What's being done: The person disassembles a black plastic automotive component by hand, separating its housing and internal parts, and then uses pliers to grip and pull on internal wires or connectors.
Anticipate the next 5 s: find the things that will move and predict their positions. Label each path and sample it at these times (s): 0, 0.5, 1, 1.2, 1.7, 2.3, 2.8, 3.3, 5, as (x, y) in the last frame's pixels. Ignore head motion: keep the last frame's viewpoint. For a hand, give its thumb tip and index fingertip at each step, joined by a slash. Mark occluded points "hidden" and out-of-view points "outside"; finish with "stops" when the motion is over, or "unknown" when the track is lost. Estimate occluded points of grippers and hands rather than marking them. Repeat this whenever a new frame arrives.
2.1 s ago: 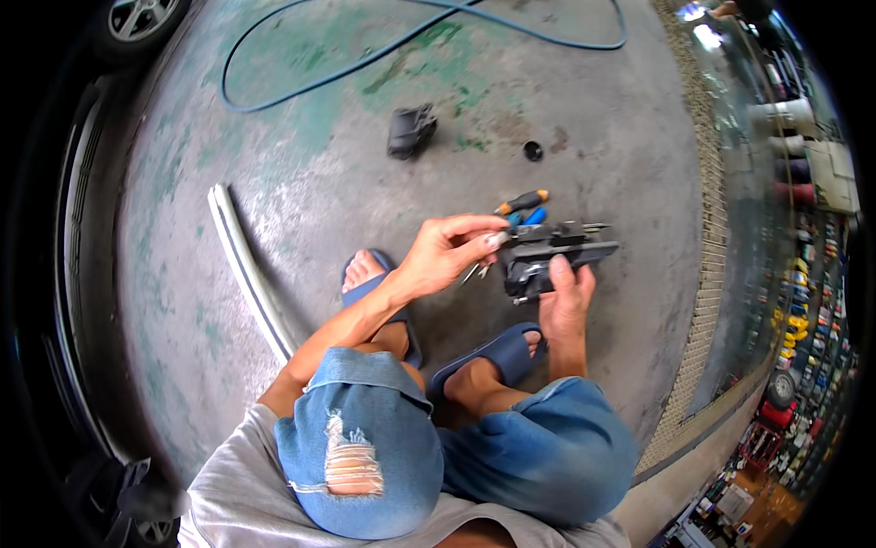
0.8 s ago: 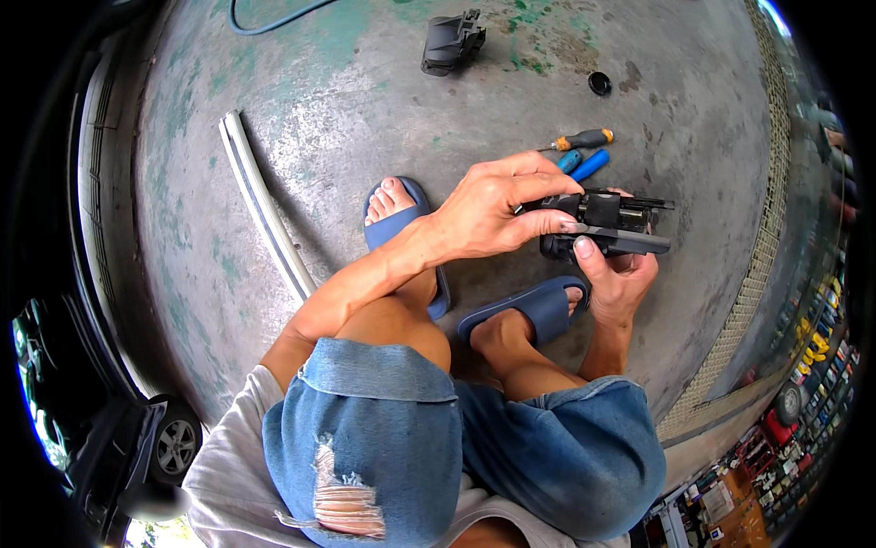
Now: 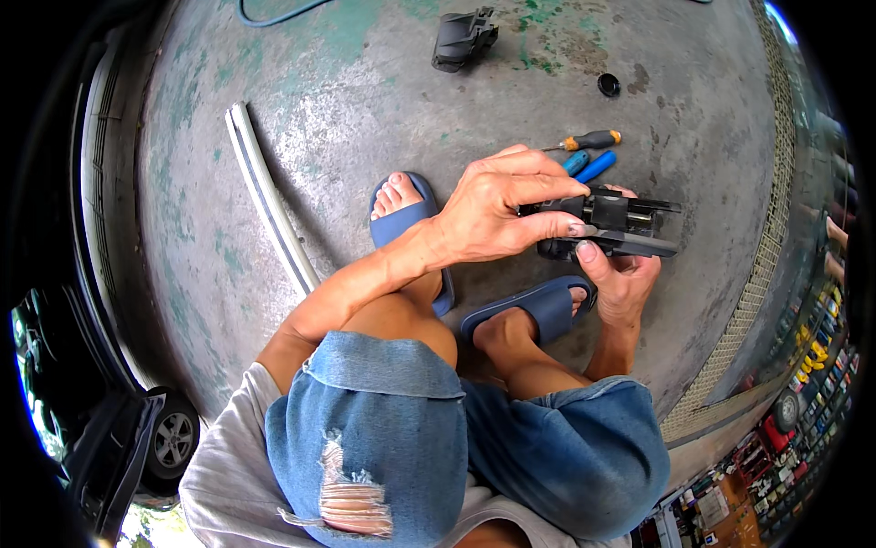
black plastic component with metal bracket and bolts: (608, 226) (606, 228) (607, 226) (621, 238) (619, 240) (623, 233) (625, 228) (621, 228) (591, 203)
left hand: (572, 236)/(581, 194) (579, 238)/(584, 198) (577, 237)/(592, 189) (566, 259)/(599, 202) (566, 263)/(597, 210) (561, 231)/(564, 209) (561, 231)/(568, 203) (562, 231)/(567, 200) (574, 225)/(582, 169)
right hand: (582, 244)/(611, 191) (589, 247)/(609, 197) (623, 240)/(616, 204) (659, 241)/(624, 200) (657, 248)/(610, 201) (646, 246)/(634, 195) (633, 239)/(632, 192) (637, 237)/(628, 191) (626, 206)/(594, 192)

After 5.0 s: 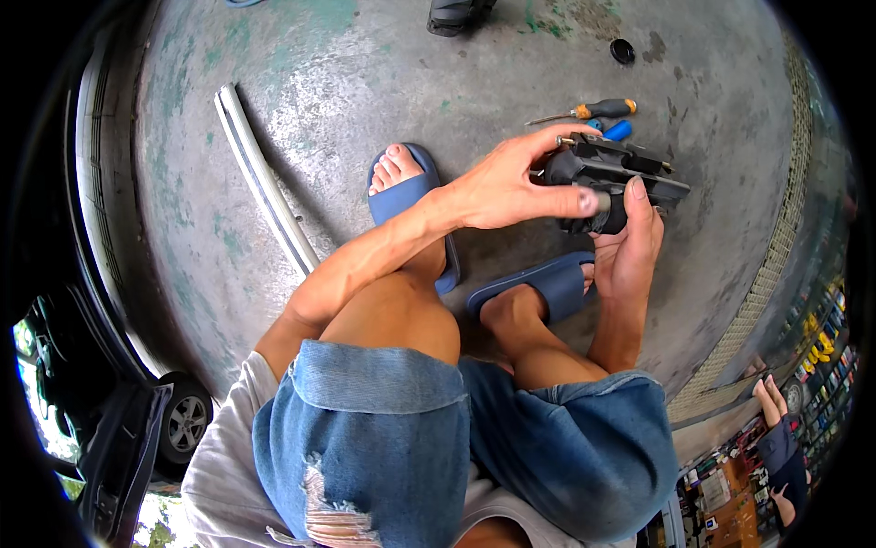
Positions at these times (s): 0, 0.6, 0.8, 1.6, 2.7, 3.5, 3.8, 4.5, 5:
black plastic component with metal bracket and bolts: (606, 178) (615, 184) (623, 183) (612, 174) (611, 183) (608, 184) (606, 185) (600, 193) (590, 172)
left hand: (588, 202)/(597, 140) (572, 234)/(591, 145) (574, 230)/(584, 147) (576, 202)/(569, 160) (566, 157)/(579, 155) (549, 136)/(585, 133) (560, 146)/(583, 138) (568, 169)/(588, 153) (575, 195)/(573, 143)
right hand: (644, 183)/(609, 165) (599, 226)/(618, 163) (615, 220)/(634, 165) (636, 197)/(629, 162) (643, 207)/(630, 163) (658, 210)/(631, 167) (655, 211)/(625, 167) (618, 228)/(611, 168) (580, 203)/(600, 153)

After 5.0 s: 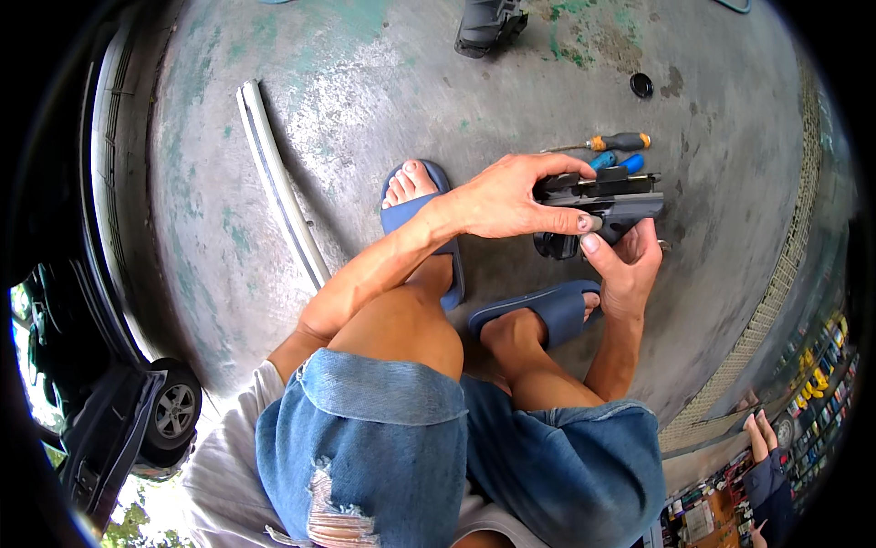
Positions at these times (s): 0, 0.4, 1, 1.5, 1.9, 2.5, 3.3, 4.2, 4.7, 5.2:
black plastic component with metal bracket and bolts: (602, 208) (605, 114) (600, 83) (589, 83) (577, 78) (566, 74) stops
black plastic component with slotted rounded housing: (490, 26) (490, 26) (498, 24) (513, 51) (537, 156) (492, 128) (488, 132) (496, 129) (506, 133) (492, 125)
flat black plastic insert: hidden hidden hidden hidden hidden (478, 183) (497, 198) (593, 182) (606, 187) (596, 181)
left hand: (585, 227)/(587, 176) (509, 93)/(474, 45) (514, 48)/(511, 1) (530, 69)/(523, 29) (516, 158)/(535, 104) (462, 99)/(477, 93) (455, 92)/(473, 110) (464, 100)/(484, 109) (438, 96)/(492, 102) (424, 93)/(491, 100)
right hand: (589, 236)/(613, 187) (588, 127)/(621, 109) (578, 104)/(624, 82) (569, 105)/(616, 80) (564, 104)/(611, 73) (577, 164)/(601, 149) (494, 203)/(505, 177) (624, 189)/(605, 174) (636, 198)/(615, 179) (636, 200)/(615, 178)

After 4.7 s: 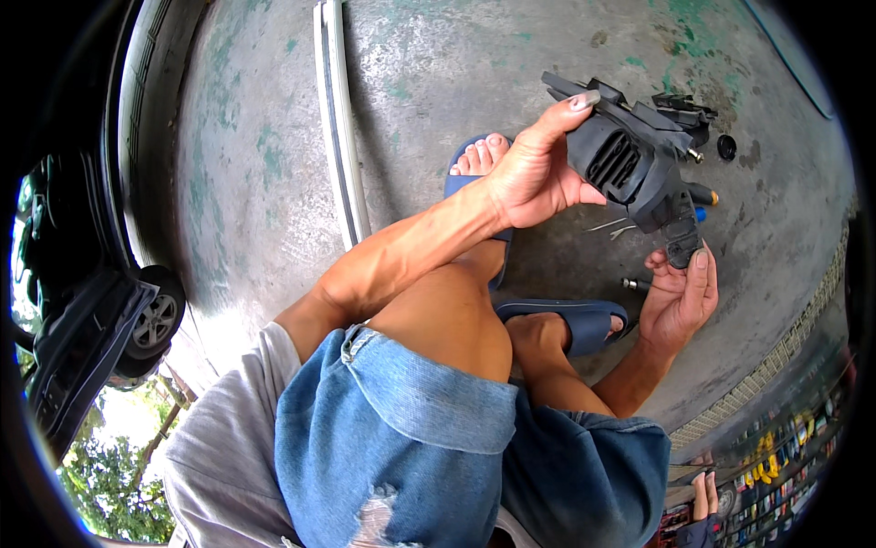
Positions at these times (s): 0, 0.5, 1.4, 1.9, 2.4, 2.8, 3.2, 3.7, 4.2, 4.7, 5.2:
black plastic component with slotted rounded housing: (626, 155) (607, 138) (614, 119) (634, 128) (652, 154) (657, 157) (654, 172) (662, 191) (661, 199) (666, 196) (666, 194)
flat black plastic insert: (682, 236) (677, 228) (653, 217) (649, 197) (657, 182) (657, 189) (650, 203) (656, 224) (658, 229) (666, 226) (665, 223)
left hand: (578, 91)/(617, 117) (555, 79)/(609, 111) (551, 80)/(602, 130) (569, 87)/(619, 131) (598, 106)/(639, 147) (605, 109)/(639, 140) (604, 125)/(640, 135) (618, 145)/(632, 162) (616, 157)/(633, 172) (624, 162)/(637, 179) (628, 156)/(626, 180)
right hand: (706, 258)/(691, 231) (707, 261)/(693, 232) (662, 248)/(669, 220) (646, 233)/(661, 221) (649, 218)/(669, 213) (644, 221)/(667, 209) (661, 235)/(666, 212) (664, 247)/(677, 217) (672, 252)/(681, 213) (663, 256)/(683, 212) (664, 251)/(680, 220)

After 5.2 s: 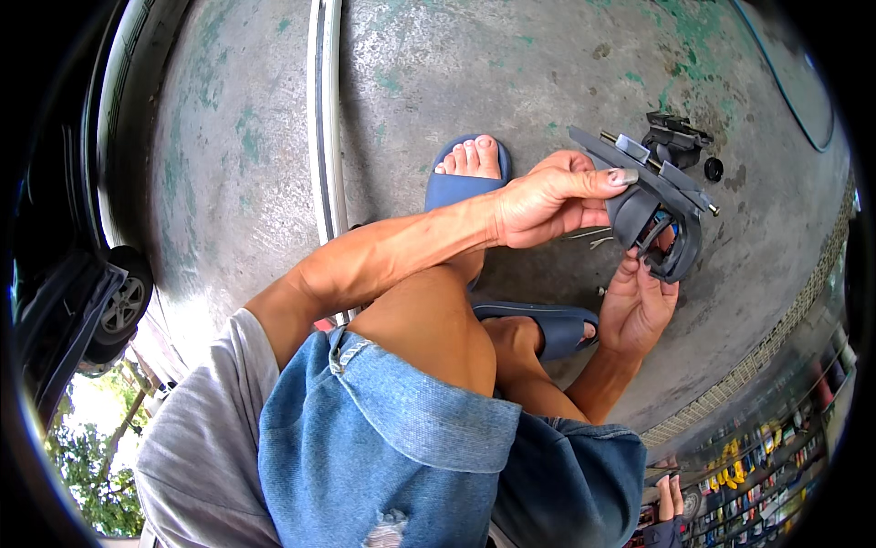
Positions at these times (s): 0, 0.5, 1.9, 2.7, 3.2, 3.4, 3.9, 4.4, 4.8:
black plastic component with slotted rounded housing: (654, 211) (654, 211) (646, 192) (648, 192) (644, 191) (647, 192) (662, 207) (685, 236) (682, 257)
flat black plastic insert: (649, 238) (651, 235) (637, 207) (639, 204) (639, 201) (643, 200) (661, 223) hidden hidden
left hand: (623, 172)/(617, 194) (617, 168)/(628, 194) (601, 145)/(630, 174) (603, 141)/(635, 173) (601, 142)/(628, 173) (613, 146)/(626, 171) (628, 167)/(624, 205) (647, 224)/(608, 154) (656, 298)/(690, 203)
right hand: (646, 265)/(664, 236) (647, 265)/(664, 228) (645, 238)/(657, 206) (646, 228)/(659, 207) (639, 225)/(651, 204) (643, 226)/(655, 200) (654, 254)/(672, 214) (675, 292)/(696, 235) (671, 306)/(692, 250)

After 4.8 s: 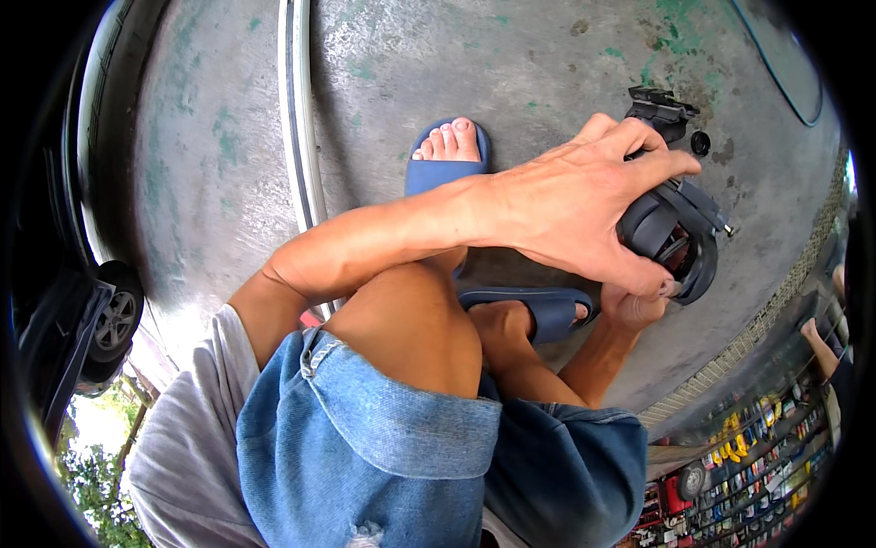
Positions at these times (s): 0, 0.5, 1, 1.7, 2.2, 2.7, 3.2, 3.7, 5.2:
black plastic component with slotted rounded housing: (673, 233) (676, 249) (670, 256) (665, 256) (666, 253) (662, 256) (660, 253) (663, 261) (615, 194)
left hand: (650, 276)/(680, 176) (648, 279)/(692, 190) (636, 275)/(684, 194) (633, 273)/(684, 202) (636, 268)/(680, 194) (634, 272)/(676, 199) (632, 272)/(671, 200) (635, 278)/(675, 205) (603, 158)/(627, 193)
right hand: (665, 284)/(684, 225) (664, 286)/(686, 231) (663, 290)/(684, 239) (659, 289)/(680, 243) (661, 286)/(679, 244) (661, 283)/(679, 242) (664, 277)/(680, 240) (671, 272)/(684, 238) (662, 211)/(650, 198)

